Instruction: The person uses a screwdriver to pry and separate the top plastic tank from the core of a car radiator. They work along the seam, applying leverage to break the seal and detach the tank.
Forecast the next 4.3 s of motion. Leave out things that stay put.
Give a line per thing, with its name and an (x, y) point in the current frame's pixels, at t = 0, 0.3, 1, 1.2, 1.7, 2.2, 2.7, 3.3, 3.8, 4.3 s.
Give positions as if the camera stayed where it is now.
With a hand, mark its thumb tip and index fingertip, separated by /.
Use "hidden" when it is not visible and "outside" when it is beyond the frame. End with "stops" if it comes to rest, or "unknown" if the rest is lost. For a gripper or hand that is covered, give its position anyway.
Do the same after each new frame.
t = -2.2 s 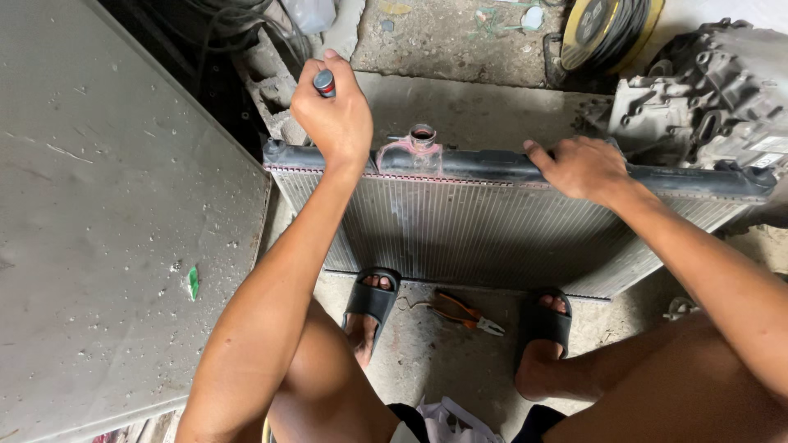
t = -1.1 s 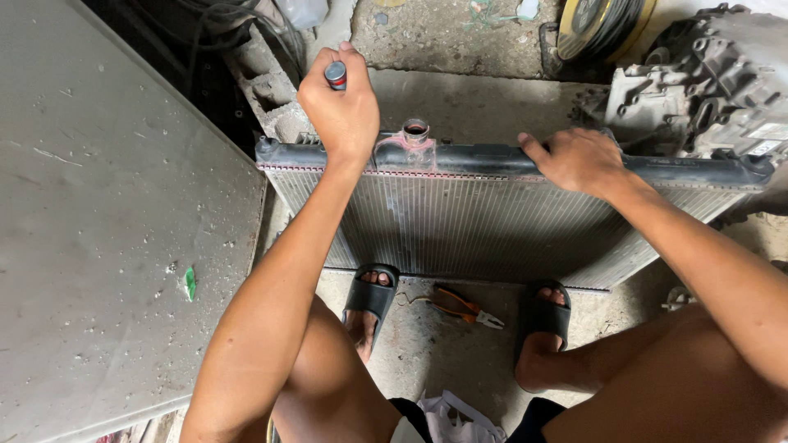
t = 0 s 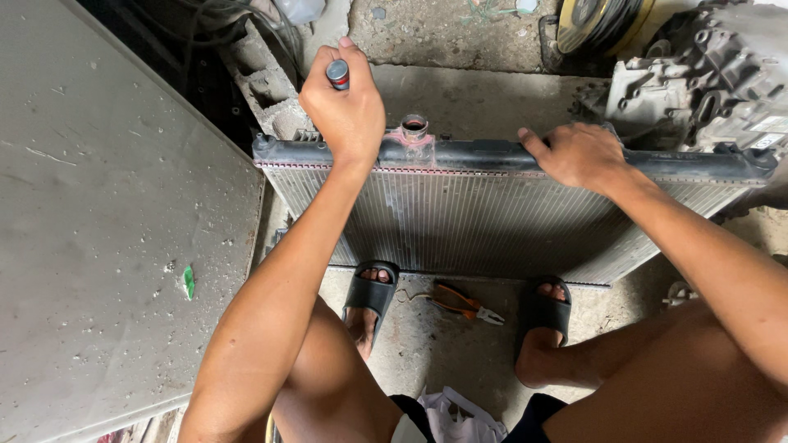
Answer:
screwdriver with red and black handle and metal cap: (339, 74) (344, 72) (351, 62) (335, 61) (344, 73) (363, 64) (359, 74) (362, 71) (371, 67) (364, 76)
left hand: (345, 37)/(353, 80) (351, 36)/(360, 78) (378, 36)/(378, 70) (358, 32)/(360, 67) (354, 38)/(359, 82) (385, 32)/(378, 70) (371, 40)/(373, 83) (375, 38)/(373, 80) (395, 36)/(392, 72) (377, 40)/(378, 83)

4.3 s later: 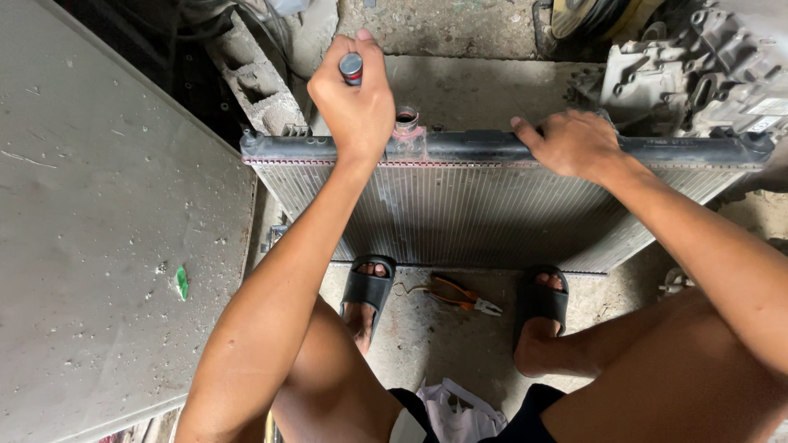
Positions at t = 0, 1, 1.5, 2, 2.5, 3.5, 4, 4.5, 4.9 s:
screwdriver with red and black handle and metal cap: (352, 68) (353, 67) (359, 70) (342, 67) (365, 67) (374, 78) (372, 75) (374, 77) (389, 78)
left hand: (365, 30)/(367, 75) (365, 30)/(368, 77) (374, 32)/(374, 79) (352, 32)/(365, 73) (382, 32)/(390, 66) (388, 38)/(389, 84) (396, 41)/(392, 83) (392, 37)/(388, 84) (404, 40)/(403, 85)

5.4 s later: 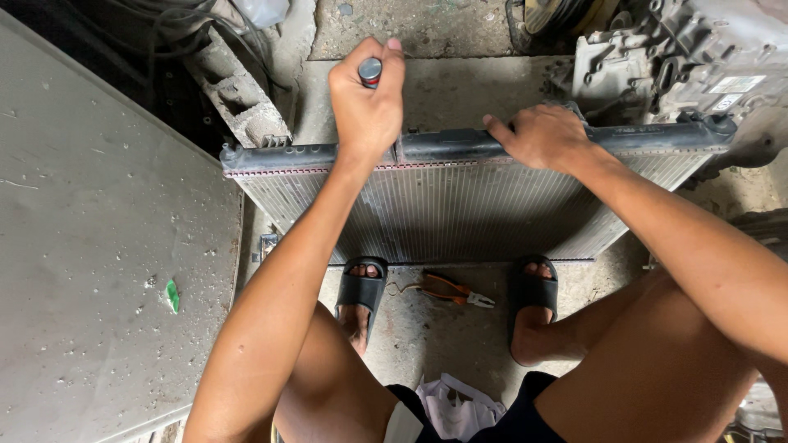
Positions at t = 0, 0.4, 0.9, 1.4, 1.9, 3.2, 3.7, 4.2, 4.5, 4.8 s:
screwdriver with red and black handle and metal cap: (371, 71) (356, 65) (372, 81) (386, 81) (383, 87) (376, 88) (385, 79) (372, 81) (379, 72) (387, 64)
left hand: (397, 39)/(386, 80) (383, 37)/(380, 78) (385, 44)/(386, 90) (408, 48)/(403, 89) (400, 51)/(394, 97) (391, 49)/(395, 95) (410, 47)/(400, 91) (381, 40)/(393, 82) (398, 35)/(394, 83) (419, 45)/(410, 81)

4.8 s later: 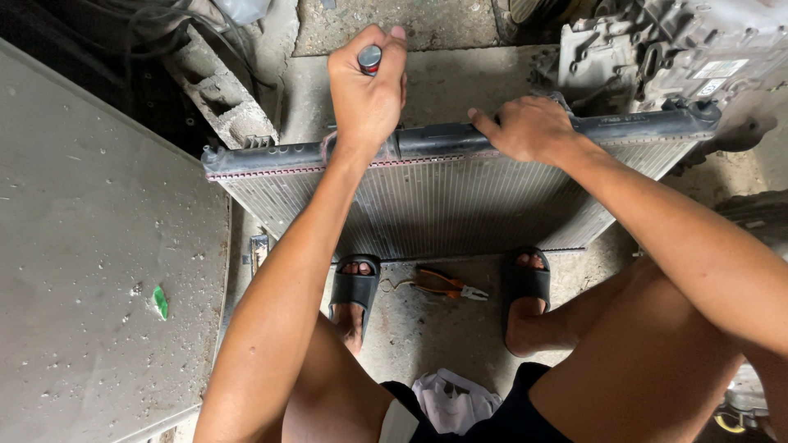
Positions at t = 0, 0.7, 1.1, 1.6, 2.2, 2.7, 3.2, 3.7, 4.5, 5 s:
screwdriver with red and black handle and metal cap: (369, 59) (363, 69) (385, 58) (376, 70) (375, 70) (381, 75) (425, 45) (413, 68) (430, 63) (398, 81)
left hand: (401, 38)/(394, 76) (376, 28)/(382, 77) (419, 33)/(408, 76) (386, 30)/(393, 76) (390, 29)/(395, 76) (394, 35)/(395, 82) (450, 24)/(449, 43) (427, 28)/(429, 67) (464, 40)/(443, 77) (416, 38)/(412, 86)
right hand: (471, 114)/(516, 158) (470, 114)/(517, 161) (468, 114)/(512, 160) (470, 113)/(520, 160) (468, 115)/(515, 162) (471, 113)/(518, 158) (487, 110)/(528, 136) (481, 114)/(521, 151) (468, 113)/(510, 152) (469, 114)/(514, 161)

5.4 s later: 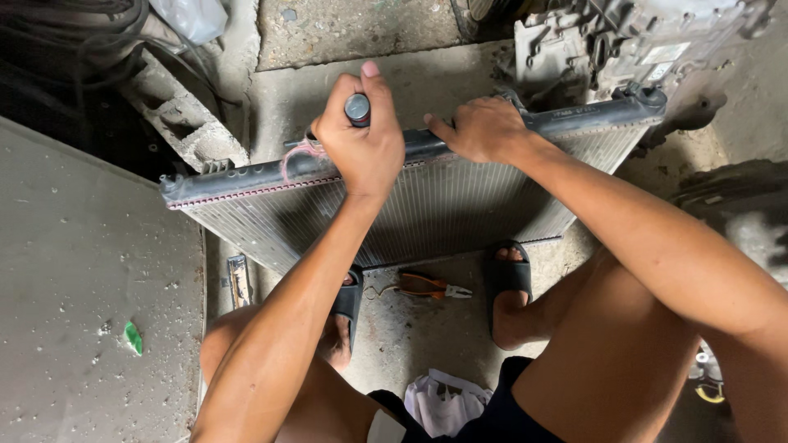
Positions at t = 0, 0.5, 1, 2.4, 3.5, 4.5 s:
screwdriver with red and black handle and metal cap: (357, 110) (319, 102) (337, 83) (324, 92) (320, 88) (325, 84)
left hand: (371, 64)/(373, 108) (324, 57)/(338, 104) (359, 43)/(358, 90) (336, 47)/(345, 94) (329, 42)/(343, 90) (336, 40)/(347, 89)

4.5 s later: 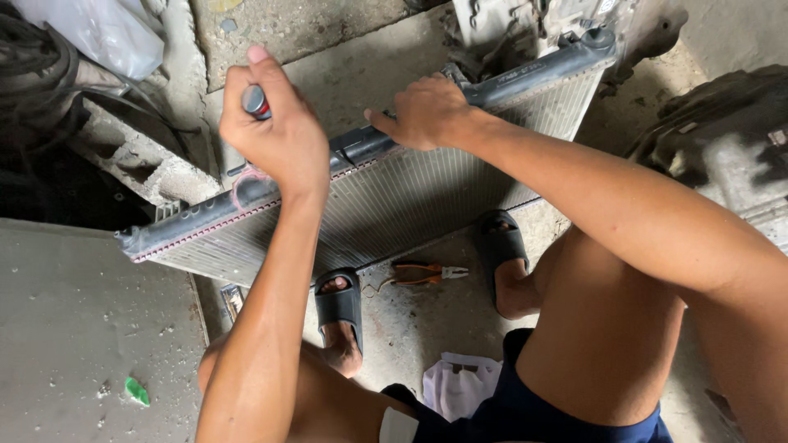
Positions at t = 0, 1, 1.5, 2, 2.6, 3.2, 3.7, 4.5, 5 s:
screwdriver with red and black handle and metal cap: (256, 102) (297, 110) (268, 110) (268, 119) (273, 108) (280, 113) (256, 122) (302, 149) (311, 166)
left hand: (253, 54)/(282, 101) (326, 74)/(335, 109) (274, 63)/(295, 109) (269, 71)/(293, 108) (271, 60)/(295, 108) (281, 63)/(303, 111) (263, 69)/(266, 40) (308, 97)/(333, 144) (303, 121)/(338, 152)
right hand: (364, 118)/(426, 146) (355, 122)/(414, 140) (364, 121)/(425, 149) (364, 121)/(423, 147) (366, 116)/(425, 139) (366, 120)/(425, 144) (364, 123)/(422, 148) (370, 178)/(419, 154) (368, 182)/(408, 137)

